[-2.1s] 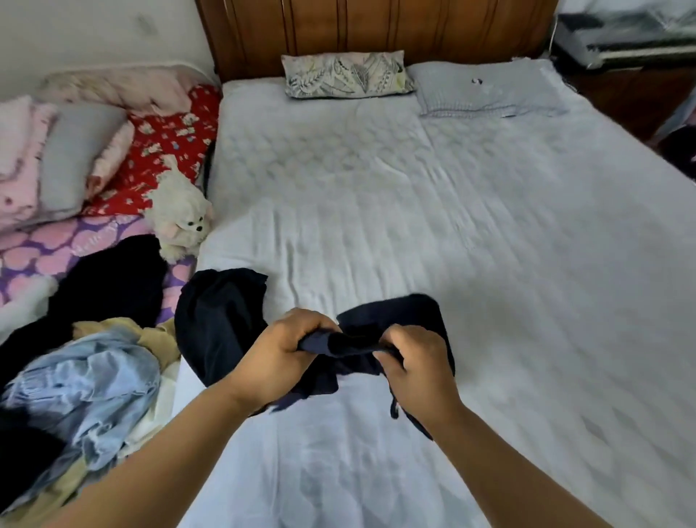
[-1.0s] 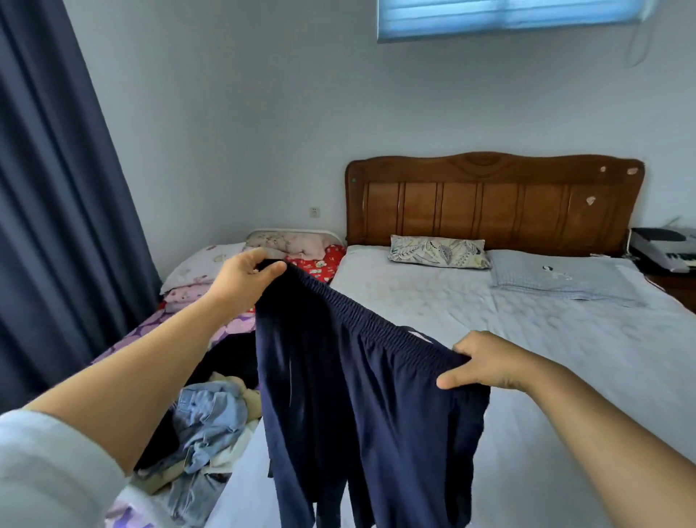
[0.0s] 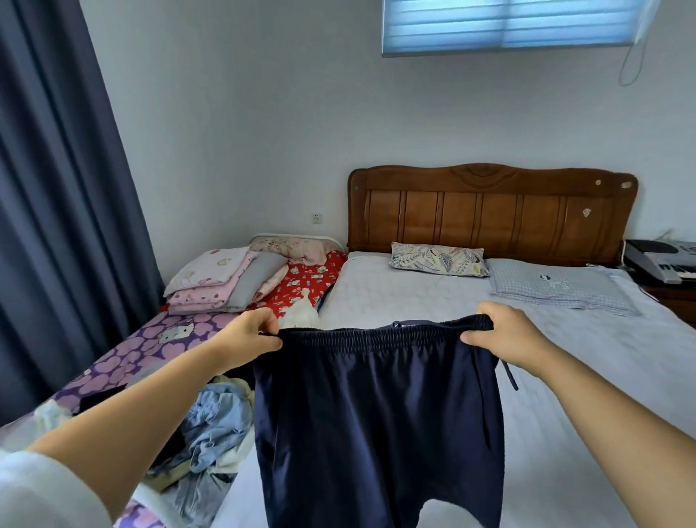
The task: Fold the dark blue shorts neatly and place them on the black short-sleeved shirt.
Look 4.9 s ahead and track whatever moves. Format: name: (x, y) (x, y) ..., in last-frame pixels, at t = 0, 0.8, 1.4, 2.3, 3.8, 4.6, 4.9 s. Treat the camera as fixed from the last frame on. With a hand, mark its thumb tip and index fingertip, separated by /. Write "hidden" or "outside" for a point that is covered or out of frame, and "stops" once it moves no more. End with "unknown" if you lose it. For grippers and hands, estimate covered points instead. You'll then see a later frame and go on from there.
dark blue shorts: (378, 419) (381, 425) (363, 423) (400, 348) outside outside outside
left hand: (278, 345)/(272, 337) (365, 328)/(368, 326) (358, 349)/(366, 335) (360, 301)/(367, 288) outside outside outside
right hand: (461, 336)/(486, 332) (370, 354)/(369, 332) (403, 376)/(419, 314) (420, 304)/(421, 297) outside outside outside

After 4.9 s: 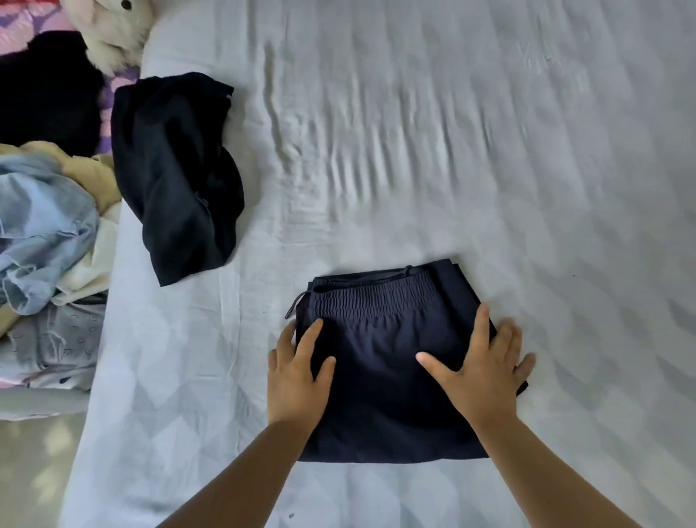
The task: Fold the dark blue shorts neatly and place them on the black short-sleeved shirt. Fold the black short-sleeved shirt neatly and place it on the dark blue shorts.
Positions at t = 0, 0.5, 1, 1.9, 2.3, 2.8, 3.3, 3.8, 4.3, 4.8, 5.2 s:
dark blue shorts: (394, 368) (420, 379) outside outside outside stops
black short-sleeved shirt: (178, 174) (178, 174) (178, 174) (178, 174) (178, 174) (178, 174) (178, 174) (178, 174) (154, 184) (90, 432) hidden
left hand: (333, 358)/(321, 317) (401, 376)/(397, 308) outside outside outside outside outside (160, 256)/(150, 244) (175, 252)/(178, 265) (63, 405)/(33, 451) unknown
right hand: (419, 352)/(485, 305) (503, 361)/(513, 301) outside outside outside outside (228, 436)/(270, 460) (218, 230)/(230, 233) (212, 256)/(187, 183) (137, 389)/(120, 394) unknown

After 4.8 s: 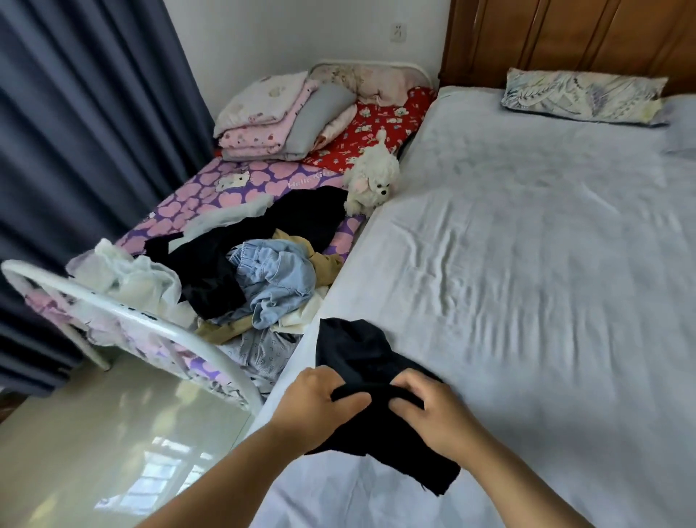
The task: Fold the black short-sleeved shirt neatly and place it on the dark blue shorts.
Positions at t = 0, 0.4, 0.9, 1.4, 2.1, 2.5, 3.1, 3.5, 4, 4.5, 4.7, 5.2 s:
black short-sleeved shirt: (378, 408) outside hidden hidden hidden outside outside outside outside outside outside outside
left hand: (366, 391)/(337, 405) (447, 453)/outside unknown
right hand: (389, 401)/(387, 399) outside/(434, 430) unknown

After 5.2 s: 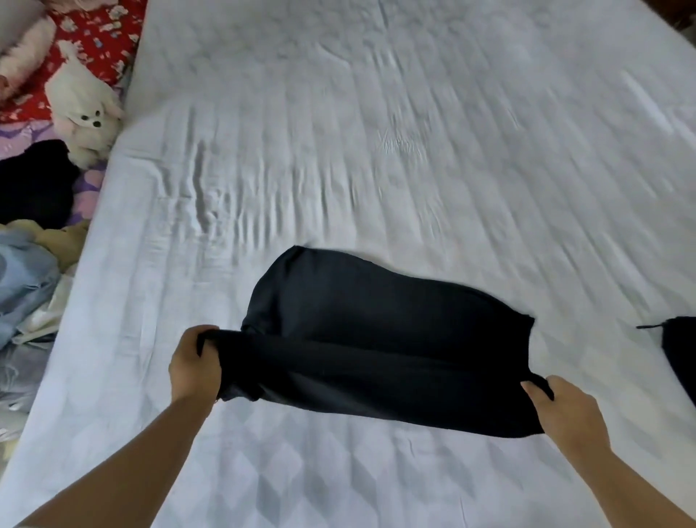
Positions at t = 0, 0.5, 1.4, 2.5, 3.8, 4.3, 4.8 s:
black short-sleeved shirt: (381, 348) (395, 279) (388, 291) (368, 289) (290, 290) (349, 299) outside
left hand: (208, 339)/(219, 327) (279, 251)/(263, 239) (268, 326)/(266, 305) (379, 336)/(380, 305) (270, 322)/(275, 288) (323, 326)/(328, 265) (661, 386)/(672, 327)
right hand: (530, 382)/(551, 411) (484, 297)/(508, 278) (478, 342)/(508, 324) (438, 314)/(448, 300) (350, 320)/(367, 289) (401, 320)/(409, 281) outside

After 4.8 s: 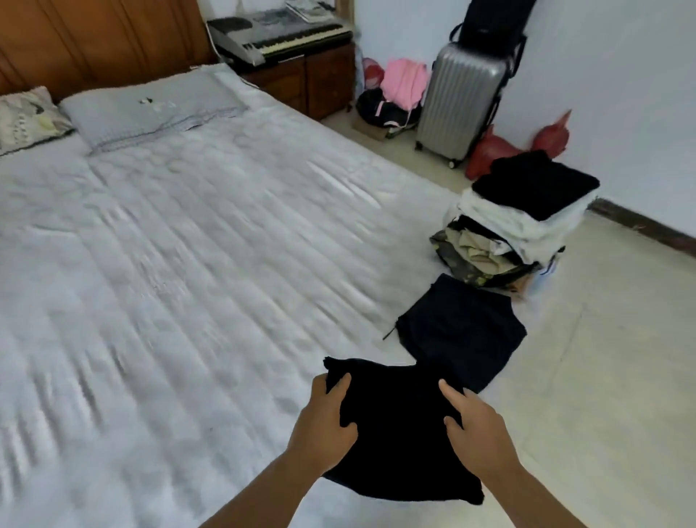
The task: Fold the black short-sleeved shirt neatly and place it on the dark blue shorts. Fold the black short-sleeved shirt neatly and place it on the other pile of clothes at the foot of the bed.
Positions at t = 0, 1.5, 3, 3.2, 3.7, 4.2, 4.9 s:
black short-sleeved shirt: (400, 430) (459, 367) hidden hidden hidden hidden hidden
left hand: (352, 415)/(346, 366) outside unknown
right hand: (449, 412)/(438, 372) (279, 496)/(293, 501) unknown

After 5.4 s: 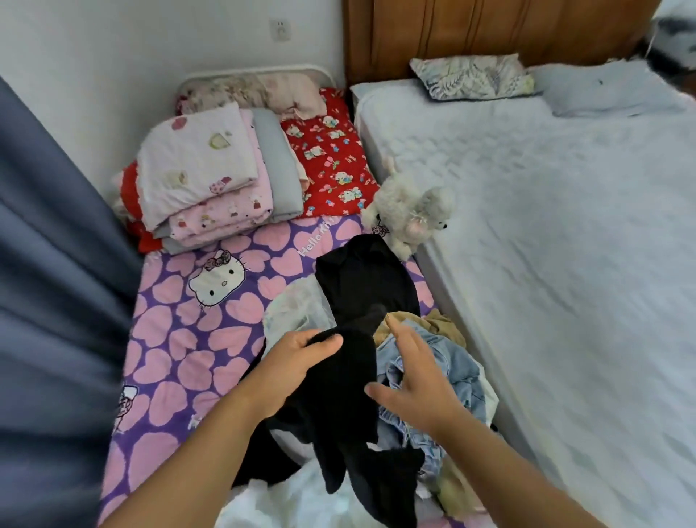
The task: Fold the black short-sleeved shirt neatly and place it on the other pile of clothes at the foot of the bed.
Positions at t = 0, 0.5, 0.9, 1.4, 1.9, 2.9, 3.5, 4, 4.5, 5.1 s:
black pants with white waistband stripe: (343, 403) (365, 369) (376, 393) (350, 410) (352, 414) (383, 428) (387, 434) (390, 385) (416, 234) (414, 397)
left hand: (345, 338)/(356, 343) (257, 313)/(276, 300) (332, 300)/(326, 305) (297, 327)/(299, 319) (252, 372)/(245, 368) (353, 260)/(351, 270) (374, 346)/(353, 285) (340, 282)/(352, 285) (373, 201)/(383, 178) (406, 491)/(425, 463)
right hand: (363, 381)/(382, 311) (396, 289)/(398, 299) (404, 340)/(383, 277) (376, 320)/(357, 311) (385, 278)/(373, 254) (317, 325)/(301, 317) (369, 309)/(361, 285) (416, 300)/(413, 289) (463, 209)/(477, 195) (478, 453)/(456, 445)

